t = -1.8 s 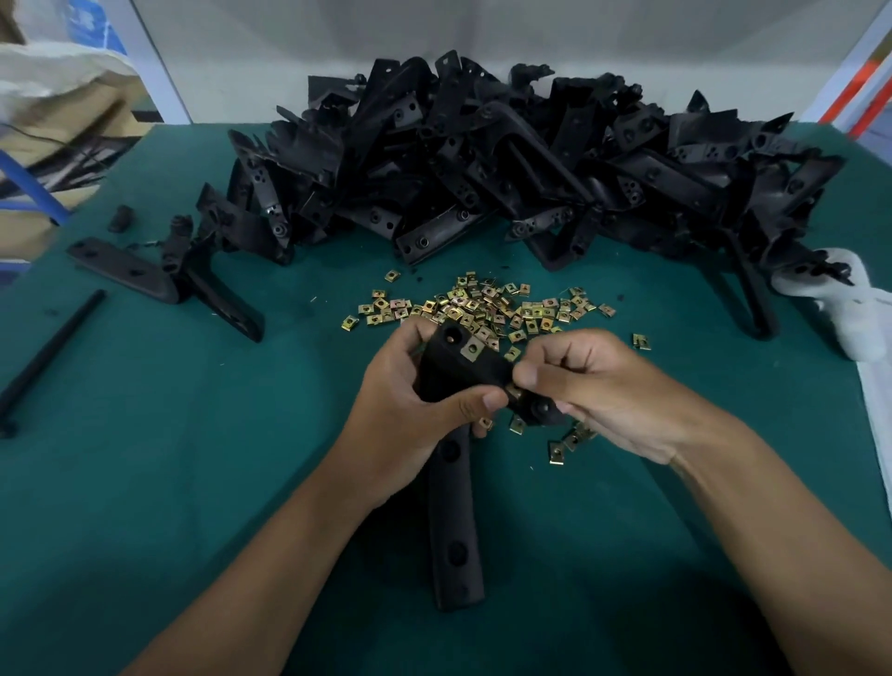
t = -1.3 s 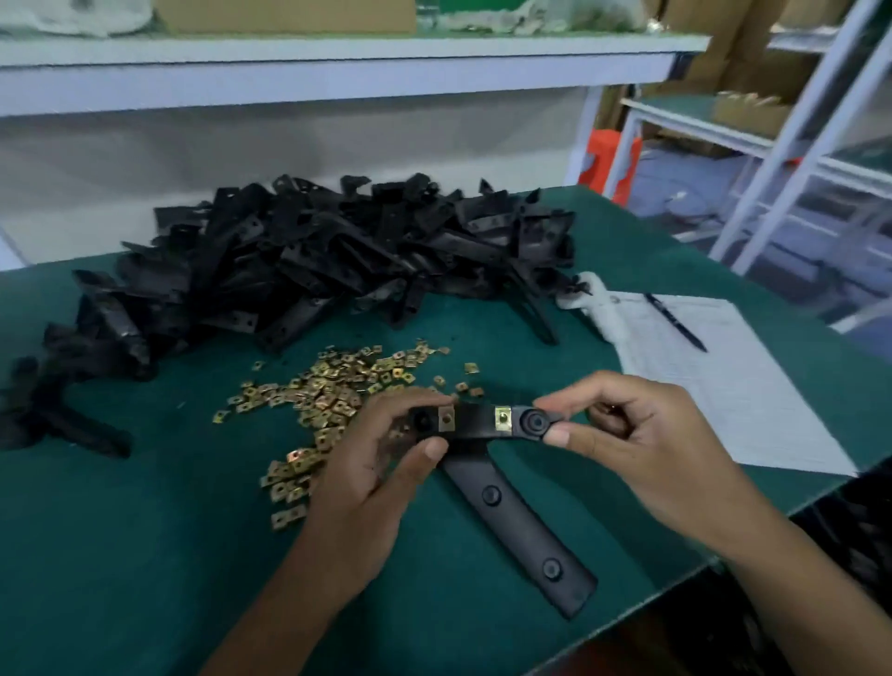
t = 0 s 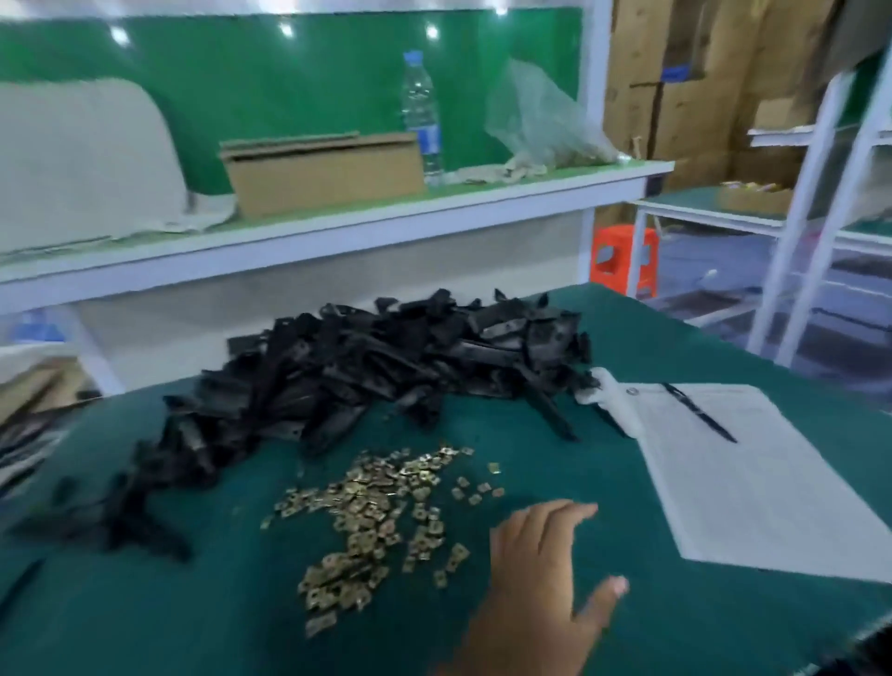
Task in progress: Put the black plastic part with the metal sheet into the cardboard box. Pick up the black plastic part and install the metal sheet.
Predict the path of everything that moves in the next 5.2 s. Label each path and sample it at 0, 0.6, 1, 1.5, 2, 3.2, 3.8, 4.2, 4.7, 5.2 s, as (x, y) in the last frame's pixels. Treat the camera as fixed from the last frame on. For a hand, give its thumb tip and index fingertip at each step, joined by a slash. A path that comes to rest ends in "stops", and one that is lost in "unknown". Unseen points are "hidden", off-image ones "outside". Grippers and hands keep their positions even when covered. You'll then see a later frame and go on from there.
black plastic bracket: hidden hidden (208, 398) (314, 490) (372, 606) (352, 611) (354, 620) (347, 612) (343, 581) (355, 582)
small brass metal clip: hidden hidden hidden hidden (383, 480) (374, 532) (373, 538) (356, 538) (341, 522) (340, 528)
small brass metal clip: hidden hidden hidden hidden hidden hidden hidden hidden (413, 496) (397, 478)
left hand: (621, 575)/(595, 495) (269, 438)/(248, 425) (243, 402)/(223, 399) (253, 487)/(272, 512) (380, 570)/(354, 517) (375, 560)/(324, 501) (379, 566)/(332, 505) (368, 557)/(319, 511) (351, 537)/(311, 509) (370, 546)/(334, 505)

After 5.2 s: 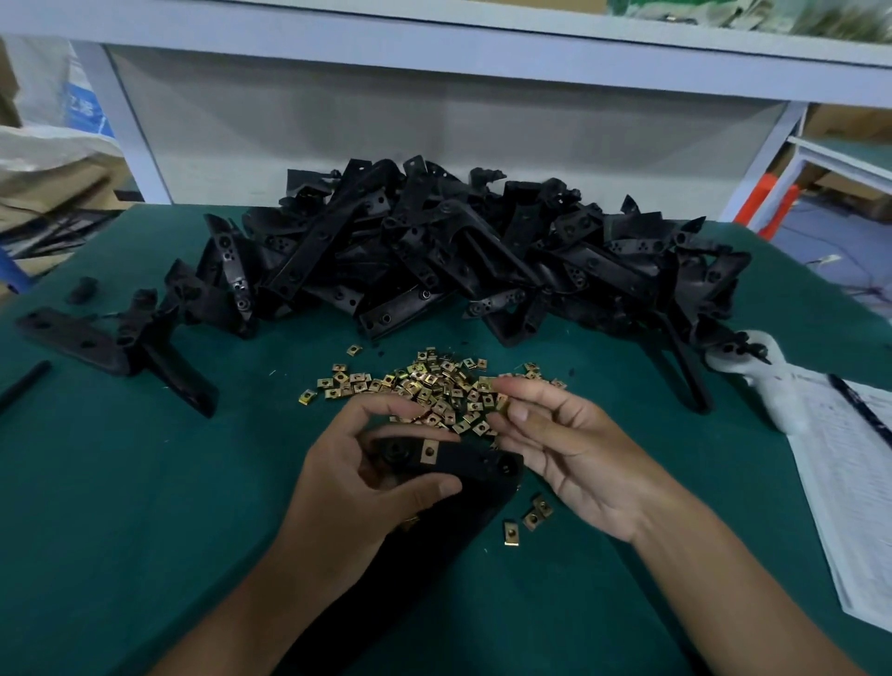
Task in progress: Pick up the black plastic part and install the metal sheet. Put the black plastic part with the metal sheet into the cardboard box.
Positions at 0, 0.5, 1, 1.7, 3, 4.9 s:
black plastic bracket: (439, 530) (436, 548) (430, 551) (425, 535) hidden hidden
small brass metal clip: (502, 404) (484, 445) (488, 450) (475, 455) hidden hidden
left hand: (467, 490)/(424, 418) (471, 487)/(433, 425) (470, 489)/(437, 443) (453, 476)/(411, 424) unknown
right hand: (511, 413)/(486, 388) (484, 448)/(479, 434) (488, 444)/(493, 442) (481, 451)/(472, 442) unknown

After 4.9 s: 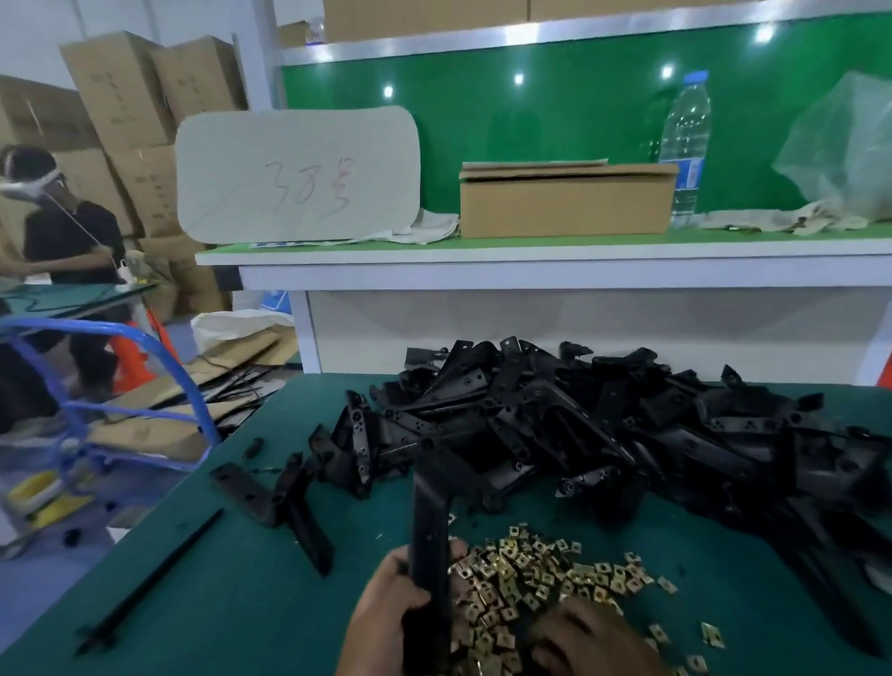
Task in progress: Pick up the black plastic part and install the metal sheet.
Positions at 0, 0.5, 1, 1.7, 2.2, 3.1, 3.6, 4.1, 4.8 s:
black plastic bracket: hidden (443, 625) outside outside outside outside outside outside outside
small brass metal clip: hidden (589, 593) (556, 590) (531, 618) (532, 619) (527, 622) (522, 635) (509, 615) (477, 582)

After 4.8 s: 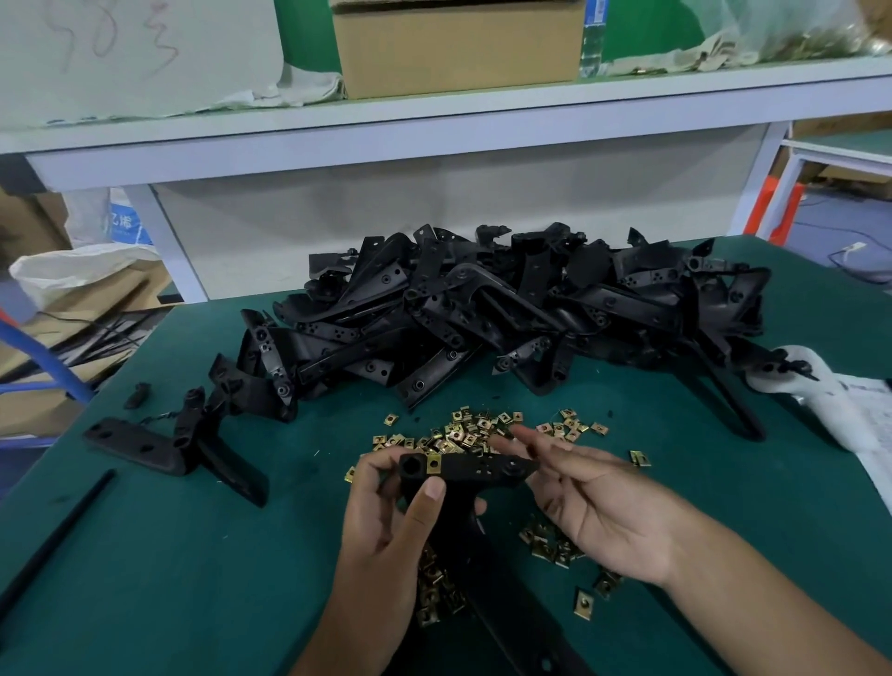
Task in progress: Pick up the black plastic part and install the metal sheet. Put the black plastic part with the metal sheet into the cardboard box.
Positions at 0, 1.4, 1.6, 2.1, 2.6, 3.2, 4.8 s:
black plastic bracket: (477, 551) (468, 594) (468, 596) (464, 598) (462, 586) (616, 610) hidden
small brass metal clip: (433, 463) (452, 492) (451, 492) (449, 489) (437, 486) (543, 489) hidden
small brass metal clip: hidden (503, 486) (502, 487) (500, 491) (487, 496) (624, 493) hidden
left hand: (440, 483)/(429, 467) (500, 534)/(456, 481) (497, 534)/(456, 480) (495, 528)/(453, 478) (485, 513)/(440, 474) (579, 531)/(558, 480) (473, 540)/(431, 507)
right hand: (532, 447)/(505, 433) (510, 487)/(498, 466) (510, 486)/(496, 470) (502, 471)/(487, 463) (490, 513)/(480, 465) (621, 516)/(622, 462) (726, 484)/(769, 413)

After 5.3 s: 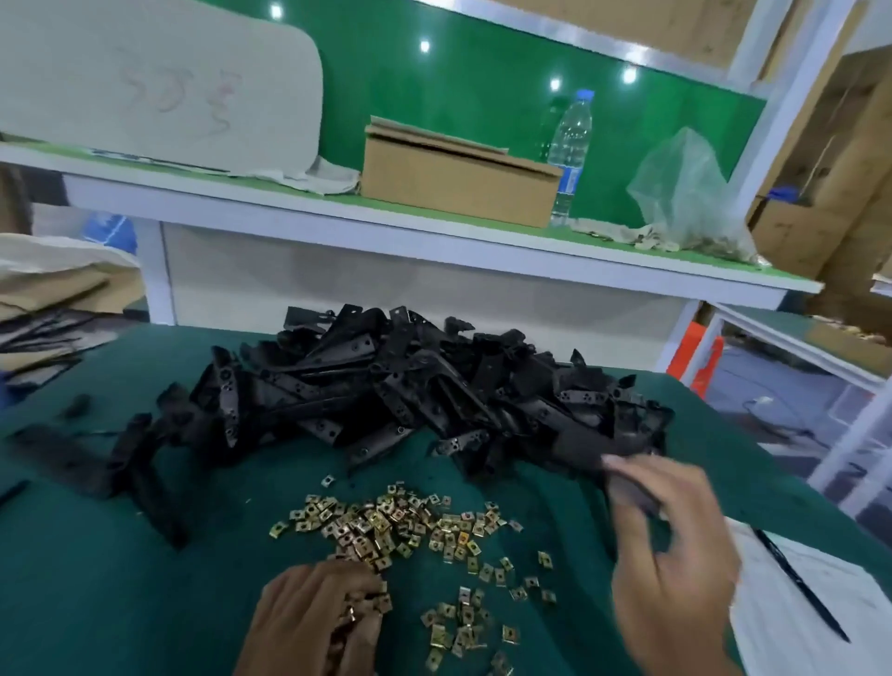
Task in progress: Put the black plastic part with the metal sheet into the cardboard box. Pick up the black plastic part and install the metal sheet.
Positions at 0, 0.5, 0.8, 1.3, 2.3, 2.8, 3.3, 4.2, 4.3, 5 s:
black plastic bracket: (613, 467) (313, 579) (336, 579) (343, 664) outside outside outside outside outside outside
small brass metal clip: hidden hidden hidden hidden (442, 570) (386, 592) (379, 626) (368, 632) (367, 634) (357, 647)
right hand: (605, 476)/(585, 458) (358, 667)/(345, 616) (375, 659)/(368, 597) (431, 565)/(428, 571) (434, 562)/(407, 552) (395, 594)/(386, 582) (386, 621)/(378, 633) (381, 630)/(375, 637) (378, 633)/(375, 640) (360, 651)/(358, 655)

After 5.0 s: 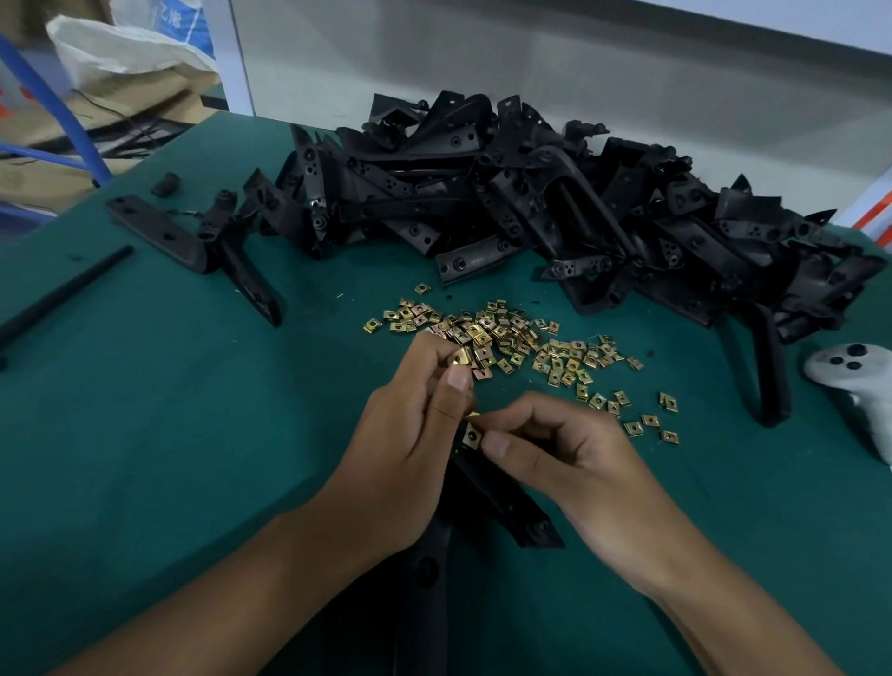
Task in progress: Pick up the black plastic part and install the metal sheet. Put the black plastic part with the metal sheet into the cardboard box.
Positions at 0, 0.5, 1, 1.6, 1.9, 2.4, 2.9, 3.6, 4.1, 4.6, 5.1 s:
black plastic bracket: (439, 527) (444, 531) (443, 514) (442, 504) (440, 503) (429, 507) (416, 511) (430, 497) (545, 436) outside hidden
small brass metal clip: (472, 438) (475, 453) (466, 434) (449, 417) (447, 416) (437, 418) (435, 419) (429, 409) (520, 356) outside hidden
small brass metal clip: (461, 358) (483, 378) (542, 379) (507, 421) (504, 427) (496, 439) (491, 449) (482, 439) (587, 365) outside hidden
left hand: (470, 362)/(478, 391) (490, 385)/(502, 401) (487, 371)/(477, 410) (456, 343)/(436, 398) (453, 339)/(440, 397) (435, 340)/(435, 398) (431, 339)/(436, 396) (406, 336)/(423, 390) (496, 384)/(504, 366) outside outside
right hand: (476, 442)/(472, 446) (521, 403)/(503, 392) (552, 373)/(535, 379) (519, 431)/(508, 402) (518, 436)/(500, 412) (510, 438)/(493, 420) (504, 454)/(489, 443) (472, 476)/(481, 426) (577, 393)/(582, 341) outside unknown

